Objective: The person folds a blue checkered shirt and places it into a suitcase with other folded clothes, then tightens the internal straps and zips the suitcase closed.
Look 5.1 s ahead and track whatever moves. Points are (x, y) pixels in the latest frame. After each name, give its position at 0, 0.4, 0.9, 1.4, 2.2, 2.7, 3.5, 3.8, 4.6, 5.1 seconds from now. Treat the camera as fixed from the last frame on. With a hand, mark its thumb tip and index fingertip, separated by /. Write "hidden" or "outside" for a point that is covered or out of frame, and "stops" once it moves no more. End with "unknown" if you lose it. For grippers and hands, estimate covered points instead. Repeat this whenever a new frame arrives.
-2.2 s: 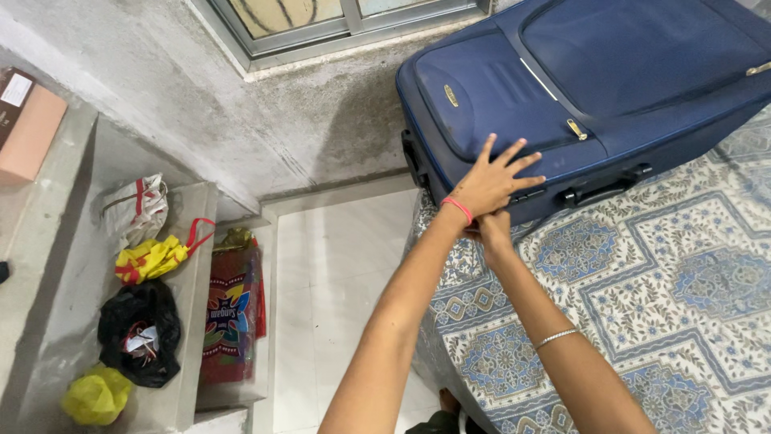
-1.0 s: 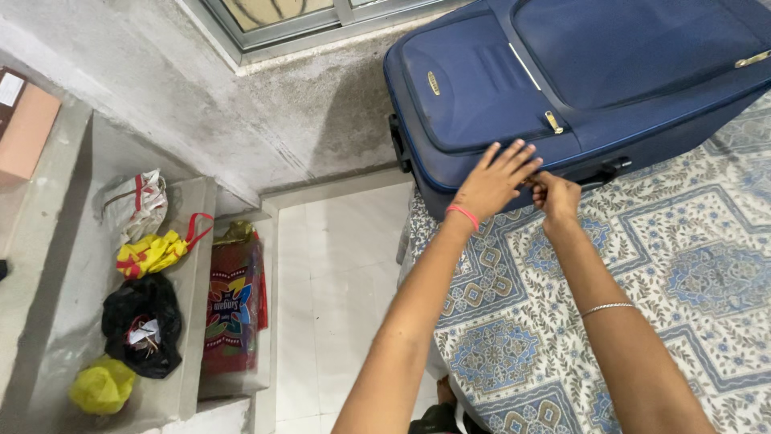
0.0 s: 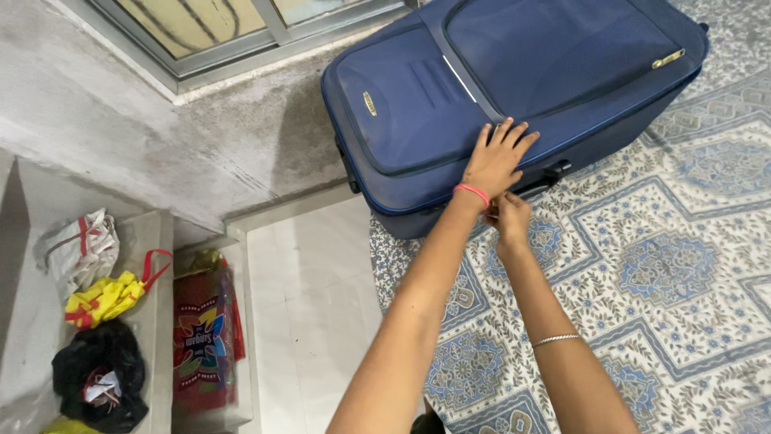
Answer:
navy blue suitcase: (506, 90) (522, 80) (522, 81) (519, 80) (498, 91) (493, 99) (505, 97) (504, 99) (501, 103) (499, 106)
left hand: (521, 174)/(538, 132) (528, 152)/(552, 116) (517, 157)/(551, 124) (521, 153)/(550, 127) (634, 130)/(666, 88) (722, 75)/(727, 52) (695, 119)/(724, 92) (691, 110)/(712, 93) (714, 102)/(721, 94) (704, 96)/(731, 80)
right hand: (498, 193)/(489, 198) (500, 183)/(488, 187) (494, 181)/(484, 184) (554, 161)/(548, 162) (676, 103)/(670, 111) (691, 109)/(679, 111) (677, 139)/(667, 146) (670, 141)/(659, 145) (692, 137)/(684, 134) (719, 113)/(708, 114)

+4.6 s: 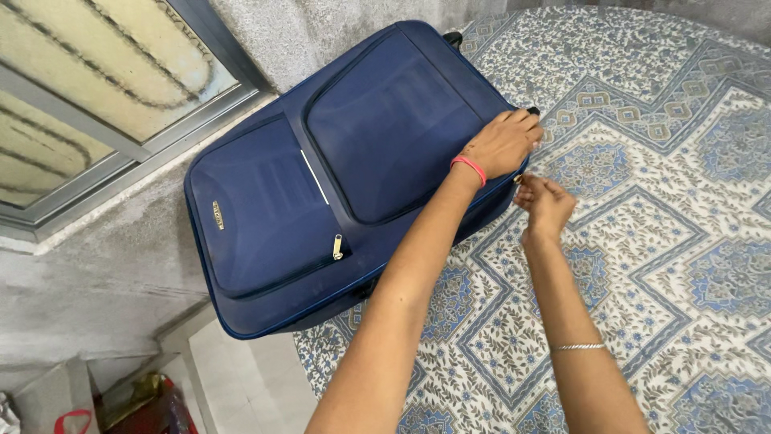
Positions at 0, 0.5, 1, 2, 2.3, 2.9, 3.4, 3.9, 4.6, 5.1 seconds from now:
left hand: (534, 145)/(538, 137) (523, 143)/(539, 126) (524, 136)/(530, 115) (522, 132)/(524, 122) (520, 125)/(518, 101) (513, 128)/(506, 97) (508, 119)/(503, 92) (502, 125)/(499, 97) (495, 112)/(496, 86) (491, 103)/(493, 80)
right hand: (529, 178)/(523, 175) (545, 151)/(538, 152) (545, 139)/(540, 144) (537, 130)/(536, 132) (534, 122)/(536, 125) (520, 99)/(520, 104) (520, 93)/(521, 95) (520, 100)/(521, 97) (518, 110)/(519, 113) (519, 102)/(519, 101)

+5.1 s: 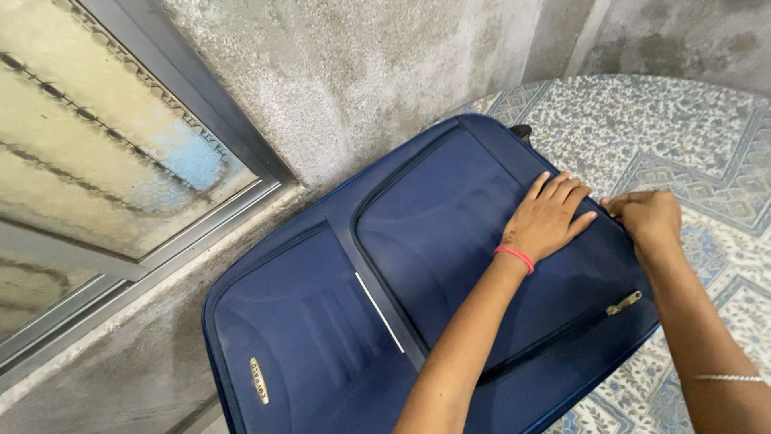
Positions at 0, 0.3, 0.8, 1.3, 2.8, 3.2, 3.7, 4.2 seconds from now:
left hand: (594, 218)/(587, 187) (594, 216)/(587, 188) (580, 194)/(576, 190) (571, 171)/(563, 159) (516, 152)/(510, 132) (524, 132)/(518, 133) (527, 138)/(517, 131) (493, 132)/(489, 115)
right hand: (611, 205)/(609, 203) (602, 196)/(600, 193) (600, 207)/(597, 205) (574, 164)/(575, 163) (549, 156)/(553, 159) (547, 156)/(548, 154) (537, 148)/(534, 144) (519, 136)/(516, 134)

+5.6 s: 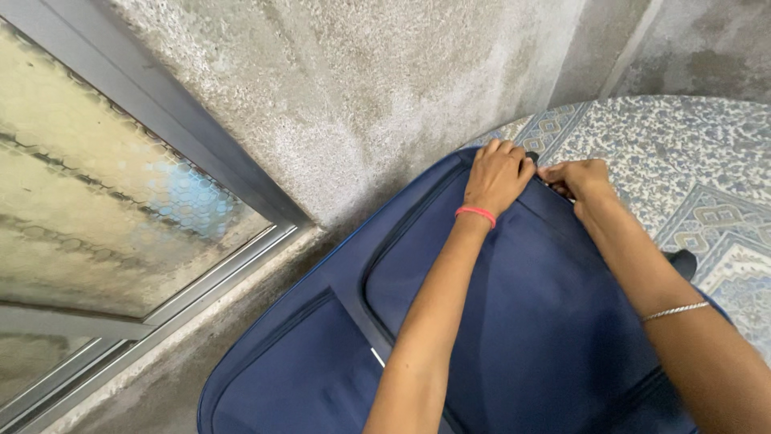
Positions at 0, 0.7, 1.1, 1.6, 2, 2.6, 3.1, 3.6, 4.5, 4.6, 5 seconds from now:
left hand: (531, 158)/(522, 157) (498, 150)/(491, 139) (501, 154)/(492, 145) (501, 163)/(492, 149) (479, 149)/(457, 146) (471, 148)/(459, 151) (484, 265)/(471, 232) (457, 400)/(473, 404) outside outside outside
right hand: (542, 173)/(546, 170) (547, 172)/(549, 173) (541, 169)/(544, 171) (512, 155)/(522, 156) (496, 148)/(503, 153) (497, 144)/(509, 145) (479, 244)/(483, 217) (498, 369)/(487, 381) outside outside (495, 426)/outside

